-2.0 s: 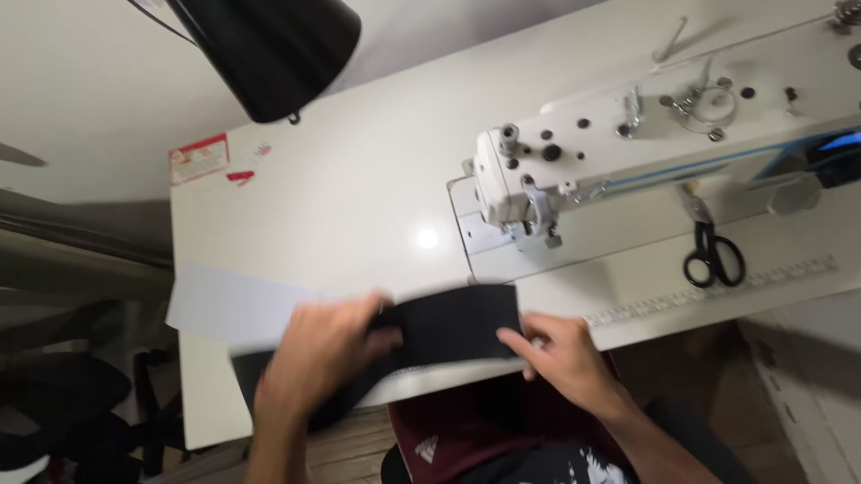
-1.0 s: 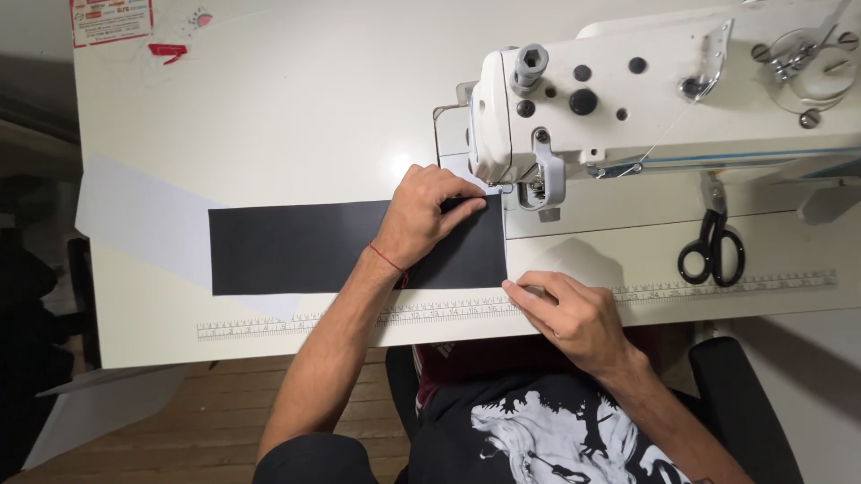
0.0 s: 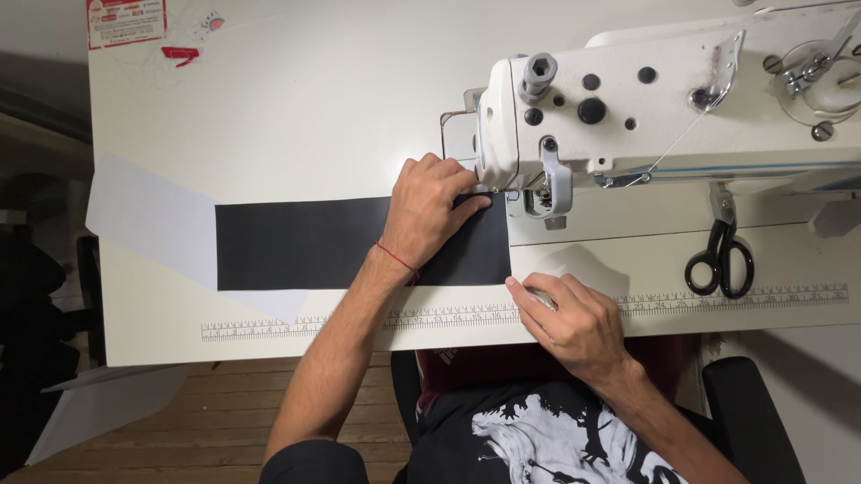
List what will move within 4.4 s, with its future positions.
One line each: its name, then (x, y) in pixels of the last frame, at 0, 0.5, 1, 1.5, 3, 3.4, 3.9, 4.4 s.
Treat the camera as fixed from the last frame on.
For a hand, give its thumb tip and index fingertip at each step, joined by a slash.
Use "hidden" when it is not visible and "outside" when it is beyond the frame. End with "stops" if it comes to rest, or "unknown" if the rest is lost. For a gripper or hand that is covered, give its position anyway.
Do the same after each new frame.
left hand: (485, 201)/(475, 188) (489, 207)/(478, 179) (502, 270)/(496, 218) (492, 288)/(484, 205) (491, 263)/(495, 209) (491, 262)/(495, 210) (499, 254)/(482, 180) (499, 264)/(501, 214)
right hand: (519, 299)/(513, 286) (521, 295)/(512, 282) (524, 289)/(510, 282) (516, 287)/(507, 270) (517, 288)/(506, 265) (517, 288)/(507, 266) (518, 288)/(508, 266) (525, 289)/(521, 272)

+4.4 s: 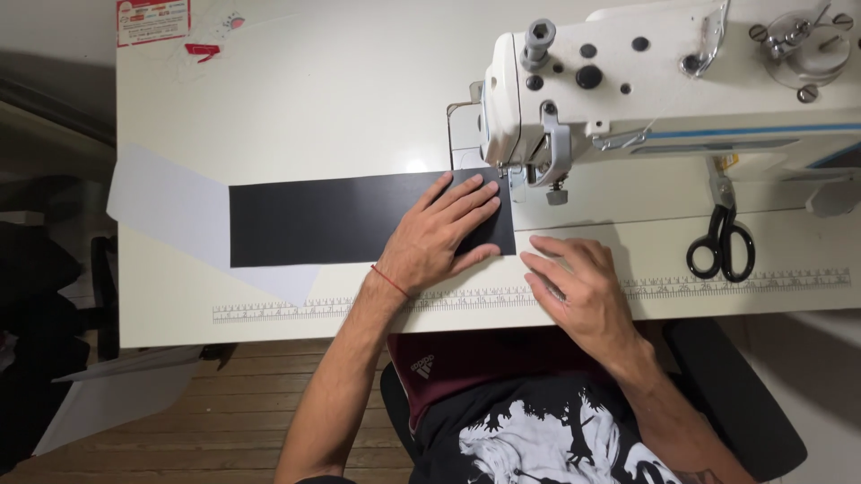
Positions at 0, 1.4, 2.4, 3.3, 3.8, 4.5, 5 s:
black fabric strip with white backing: (370, 218) (370, 222) (368, 221) (368, 218) (368, 217) (366, 211) (365, 200)
left hand: (502, 248)/(504, 199) (499, 249)/(503, 205) (494, 248)/(495, 201) (495, 250)/(497, 202) (495, 247)/(496, 199) (496, 238)/(496, 194) (494, 227)/(493, 183)
right hand: (528, 273)/(524, 257) (530, 280)/(515, 260) (766, 231)/(808, 199) (772, 230)/(797, 197) (587, 268)/(581, 242) (522, 254)/(502, 236) (515, 242)/(506, 227)

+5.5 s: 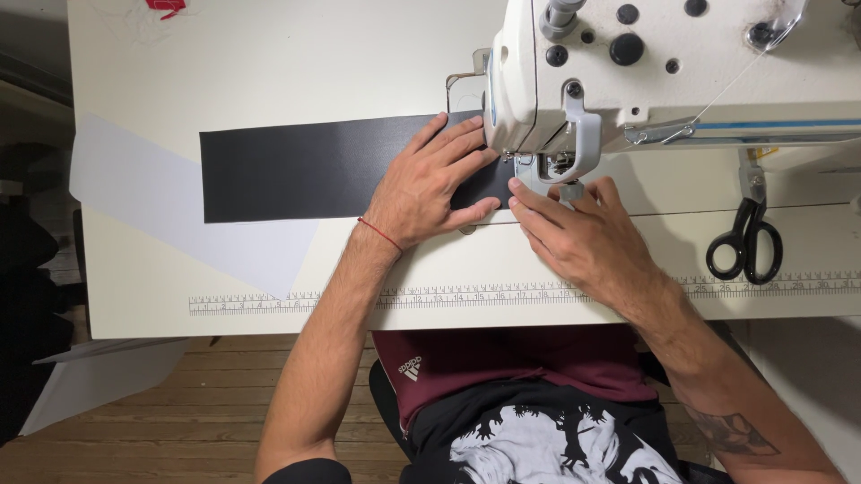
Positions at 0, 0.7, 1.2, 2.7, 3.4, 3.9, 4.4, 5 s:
black fabric strip with white backing: (357, 168) (356, 147) (355, 136) (342, 122) (337, 127) (291, 165) (316, 236) (322, 222)
black-handled scissors: (749, 218) (749, 218) (749, 218) (749, 218) (747, 223) (757, 241) (592, 297) (466, 244)
left hand: (501, 200)/(498, 154) (502, 179)/(490, 141) (496, 168)/(498, 126) (487, 149)/(483, 115) (486, 150)/(495, 102) (438, 139)/(434, 82) (391, 150)/(366, 72) (361, 92)/(357, 101)
right hand: (518, 226)/(516, 213) (525, 210)/(519, 192) (529, 203)/(516, 171) (780, 234)/(812, 203) (737, 274)/(765, 241) (761, 295)/(819, 246) (603, 354)/(573, 323) (495, 244)/(447, 270)

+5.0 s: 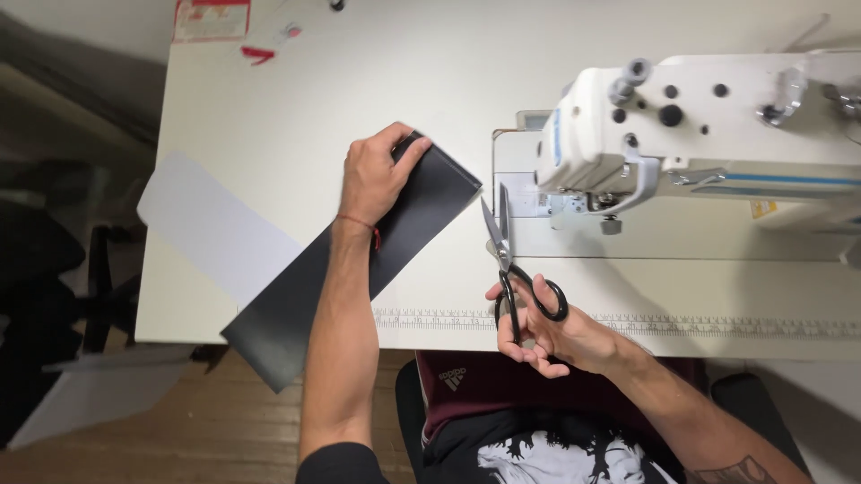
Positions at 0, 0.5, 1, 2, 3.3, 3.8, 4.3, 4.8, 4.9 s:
black fabric strip with white backing: (377, 245) (375, 244) (383, 243) (381, 246) (367, 251) (368, 264) (360, 278) outside outside
white fabric strip: (226, 238) (226, 238) (226, 238) (226, 238) (226, 238) (226, 238) (226, 238) (264, 247) (276, 252)
black-handled scissors: (509, 272) (499, 254) (501, 236) (425, 203) (723, 266) (701, 250) stops
left hand: (427, 137)/(419, 145) (427, 125)/(419, 134) (424, 134)/(415, 142) (401, 119)/(398, 134) (383, 345)/(363, 275) (267, 390)/(265, 350) (252, 397)/(263, 379) outside outside
right hand: (539, 271)/(485, 296) (523, 250)/(477, 276) (513, 240)/(478, 257) (440, 202)/(404, 240) (703, 297)/(729, 269) (659, 290)/(673, 246) (397, 318)/(376, 298) (330, 359)/(288, 315) (350, 348)/(303, 335)

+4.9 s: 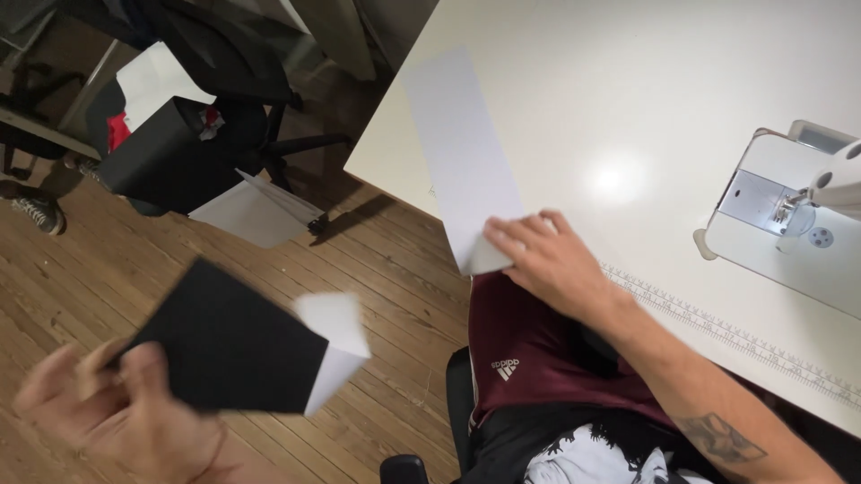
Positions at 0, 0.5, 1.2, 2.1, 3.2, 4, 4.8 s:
black fabric strip with white backing: (229, 347) (403, 292) (440, 236) (507, 234) (496, 157) (537, 139) (533, 135)
white fabric strip: (467, 159) (474, 395) (490, 266) (507, 270) (571, 215) (576, 212) (580, 205)
left hand: (147, 344)/(71, 358) (376, 312)/(345, 302) (445, 274)/(434, 267) (444, 278)/(458, 286) (745, 235)/(724, 226) (747, 223)/(744, 217) (755, 210)/(753, 202)
right hand: (513, 263)/(486, 230) (491, 331)/(483, 321) (530, 238)/(539, 172) (574, 228)/(571, 219) (716, 309)/(720, 317) (743, 308)/(742, 300) (757, 294)/(751, 285)

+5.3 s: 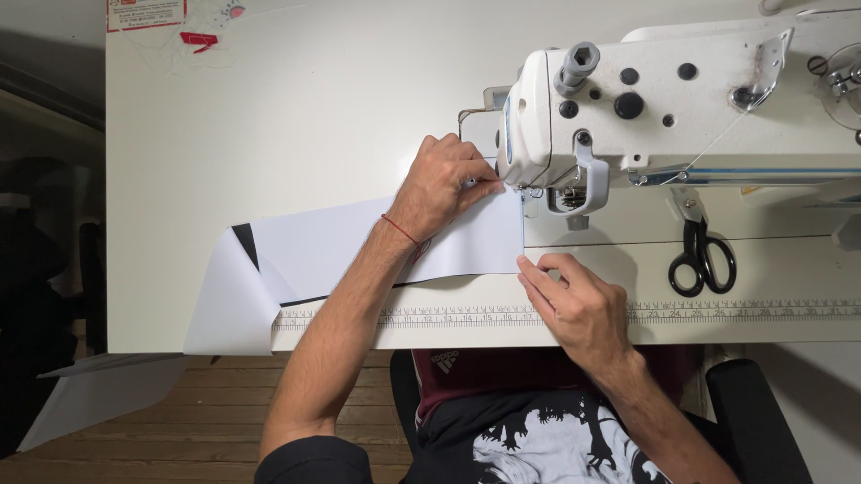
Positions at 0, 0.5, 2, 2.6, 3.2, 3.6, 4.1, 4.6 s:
black fabric strip with white backing: (245, 241) (246, 241) (239, 228) (240, 224) (240, 220) stops
white fabric strip: (370, 247) (371, 245) (383, 238) (382, 237) stops
left hand: (498, 184)/(495, 179) (494, 184)/(494, 177) (509, 274)/(511, 221) (509, 272)/(509, 221) (509, 277)/(511, 224) (510, 276)/(511, 222) (512, 272)/(516, 220) (512, 263)/(511, 213)
right hand: (530, 272)/(521, 263) (529, 271)/(524, 264) (571, 197)/(580, 188) (780, 257)/(832, 230) (799, 252)/(808, 236) (773, 271)/(796, 257) (534, 293)/(526, 276) (537, 289)/(525, 278)

